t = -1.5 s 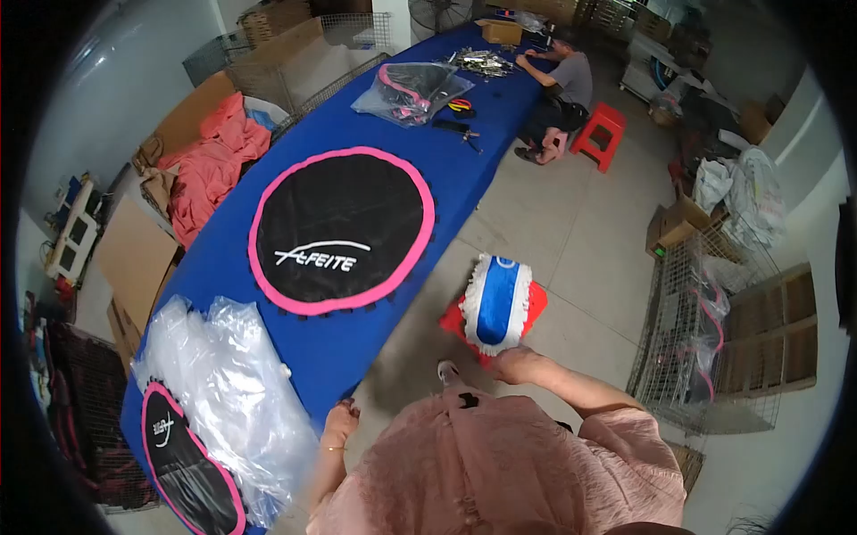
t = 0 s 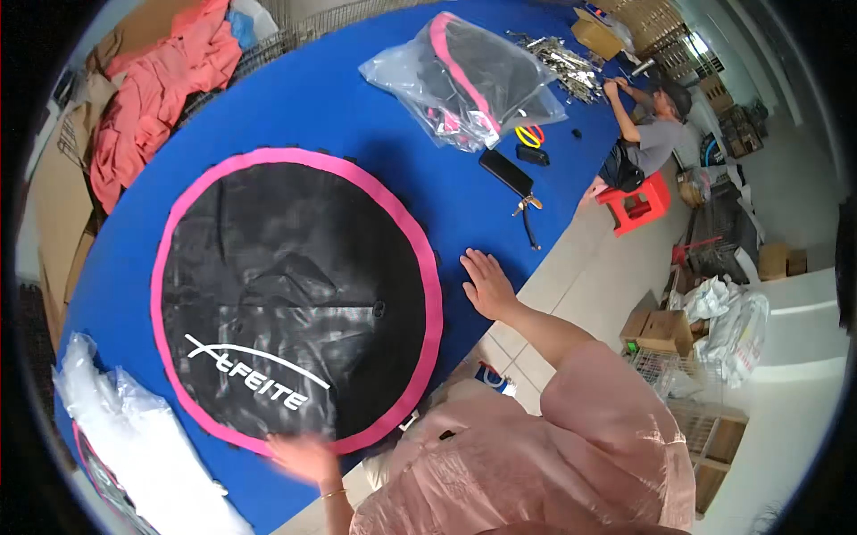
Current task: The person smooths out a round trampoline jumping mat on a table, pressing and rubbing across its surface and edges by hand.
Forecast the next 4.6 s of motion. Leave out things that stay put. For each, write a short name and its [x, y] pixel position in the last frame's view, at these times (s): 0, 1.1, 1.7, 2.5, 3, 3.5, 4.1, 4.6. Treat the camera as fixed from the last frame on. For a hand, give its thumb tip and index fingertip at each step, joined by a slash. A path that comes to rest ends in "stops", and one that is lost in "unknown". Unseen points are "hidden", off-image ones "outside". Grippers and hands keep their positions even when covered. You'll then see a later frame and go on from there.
small black oval tool: [379, 310] [379, 310] [379, 310] [379, 310] [379, 310] [379, 310] [389, 338] [367, 370]
red plastic stool with blue and white cushion: [493, 380] [493, 380] [419, 404] hidden hidden [405, 399] stops
left hand: [300, 435]/[273, 435] [294, 436]/[272, 433] [410, 397]/[406, 391] [354, 290]/[348, 285] [403, 365]/[398, 359] [432, 437]/[428, 429] [377, 418]/[358, 416] [377, 419]/[360, 415]
right hand: [467, 283]/[465, 257] [465, 277]/[463, 251] [462, 280]/[462, 255] [467, 296]/[466, 262] [466, 290]/[466, 260] [437, 307]/[427, 290] [403, 350]/[391, 335] [382, 381]/[366, 368]

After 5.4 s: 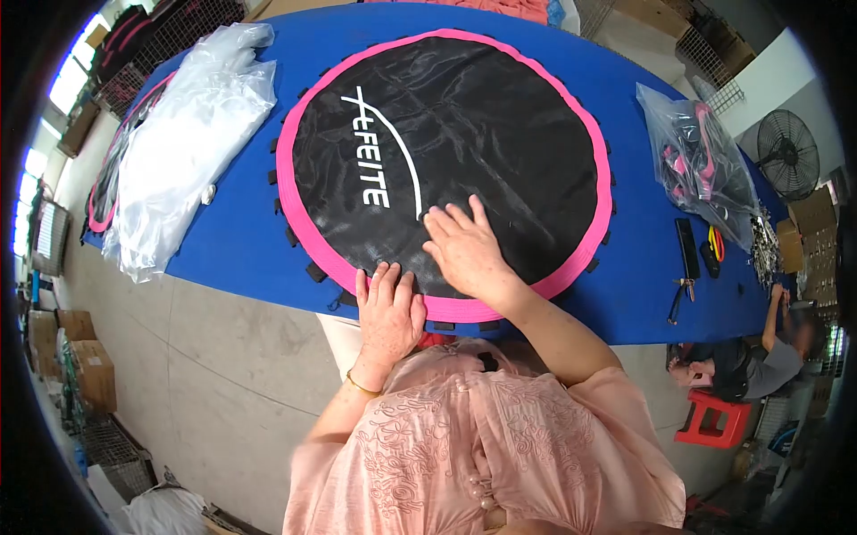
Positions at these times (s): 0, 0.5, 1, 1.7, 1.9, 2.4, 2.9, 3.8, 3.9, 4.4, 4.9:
small black oval tool: [427, 219] [459, 224] [512, 253] [546, 229] [547, 237] [558, 247] [529, 206] [576, 141] [573, 133] [500, 126] [478, 146]
right hand: [431, 244]/[432, 215] [462, 250]/[461, 225] [508, 285]/[510, 262] [541, 253]/[548, 230] [552, 263]/[549, 240] [561, 278]/[556, 254] [546, 238]/[529, 208] [580, 155]/[577, 137] [576, 146]/[573, 130] [512, 140]/[501, 127] [482, 164]/[480, 156]

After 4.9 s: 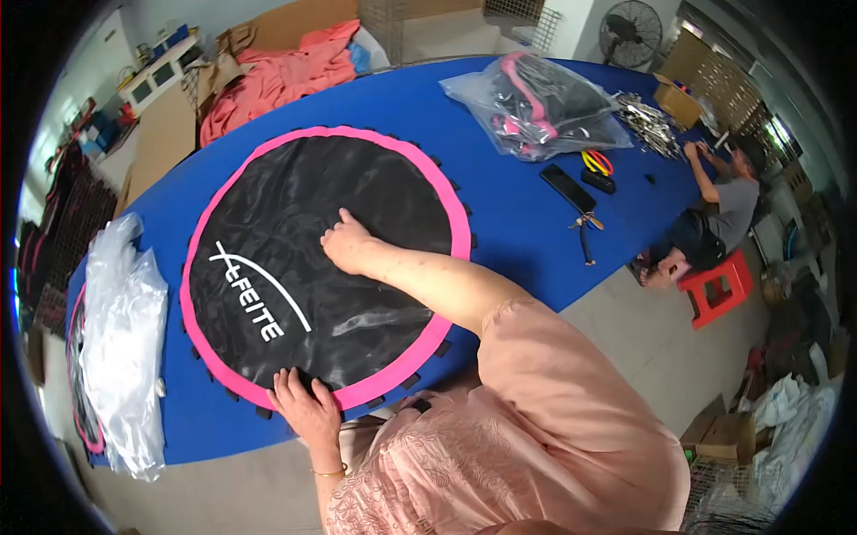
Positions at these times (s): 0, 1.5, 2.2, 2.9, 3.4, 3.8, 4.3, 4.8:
small black oval tool: [325, 238] [414, 278] [393, 275] [404, 276] [294, 251] [388, 210] [403, 172] [345, 170]
left hand: [313, 383]/[292, 369] [314, 382]/[292, 369] [303, 380]/[277, 363] [423, 308]/[408, 280] [309, 265]/[292, 250] [394, 231]/[388, 209] [405, 188]/[403, 171] [348, 183]/[345, 171]
right hand: [335, 252]/[332, 244] [445, 284]/[415, 277] [414, 292]/[395, 280] [443, 216]/[439, 200] stops

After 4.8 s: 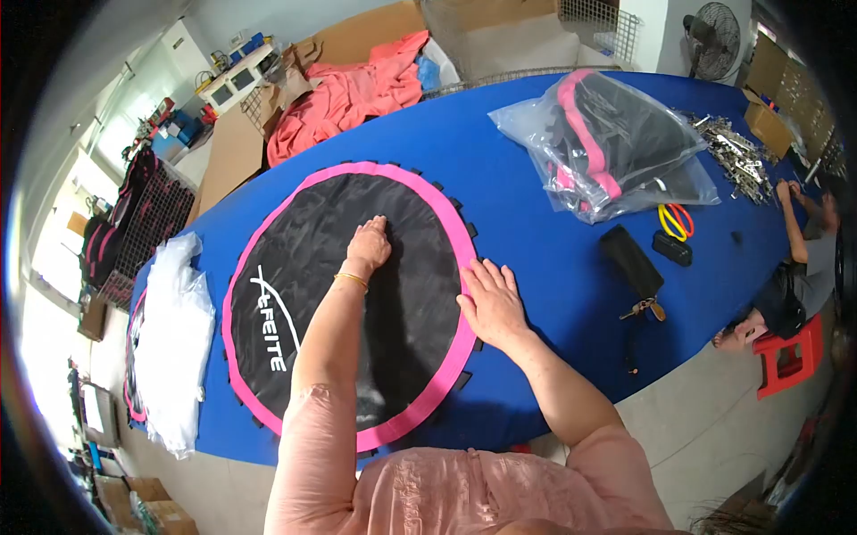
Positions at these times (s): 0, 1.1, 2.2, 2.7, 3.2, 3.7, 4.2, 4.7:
small black oval tool: [380, 221] [329, 300] [341, 287] [340, 267] [378, 319] [310, 285] [351, 295] [371, 309]
left hand: [382, 236]/[382, 221] [325, 320]/[329, 299] [353, 304]/[341, 285] [345, 283]/[337, 265] [388, 350]/[379, 322] [317, 302]/[310, 282] [357, 318]/[353, 292] [376, 335]/[373, 309]

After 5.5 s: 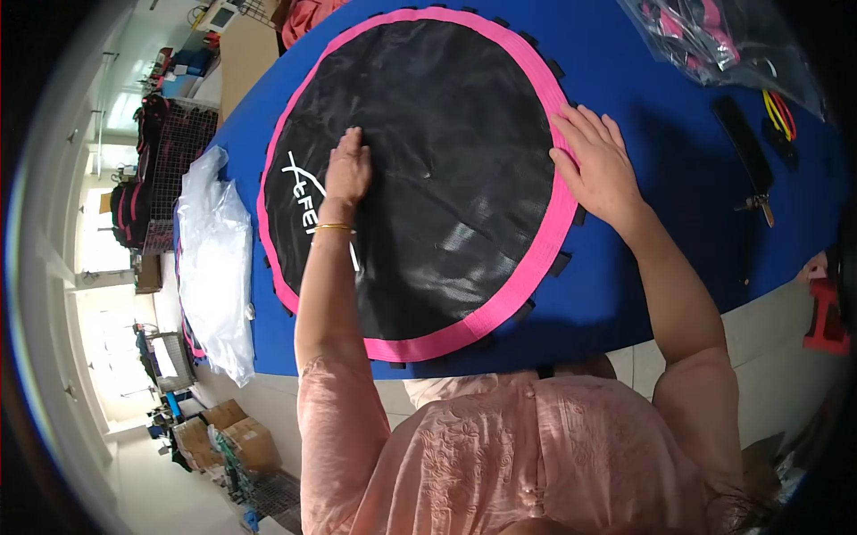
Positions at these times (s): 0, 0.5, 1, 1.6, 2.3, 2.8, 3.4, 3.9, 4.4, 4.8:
small black oval tool: [355, 131] [471, 133] [513, 70] [552, 171] [420, 176] [523, 246] [386, 215] [494, 257] [350, 182] [424, 171]
left hand: [364, 146]/[356, 126] [482, 169]/[474, 133] [525, 96]/[516, 67] [543, 208]/[553, 176] [428, 213]/[424, 178] [512, 299]/[523, 260] [397, 247]/[389, 214] [500, 304]/[501, 264] [364, 204]/[352, 180] [440, 203]/[428, 171]

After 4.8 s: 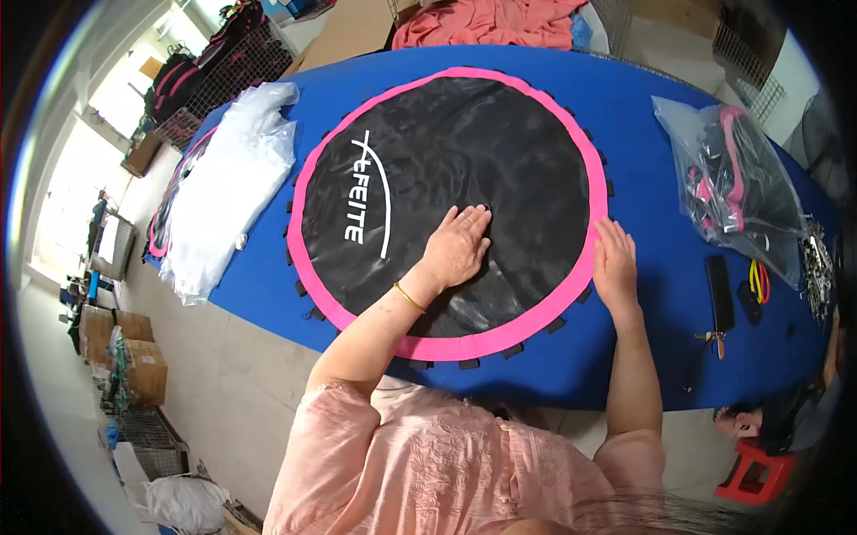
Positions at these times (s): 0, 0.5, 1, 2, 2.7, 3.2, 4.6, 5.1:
small black oval tool: [485, 210] [390, 149] [468, 153] [467, 148] [504, 296] [474, 311] [504, 312] [463, 302]
left hand: [484, 240]/[487, 212] [396, 164]/[391, 148] [470, 171]/[470, 151] [475, 164]/[468, 146] [495, 332]/[507, 300] [458, 353]/[476, 316] [475, 350]/[507, 319] [436, 337]/[465, 308]

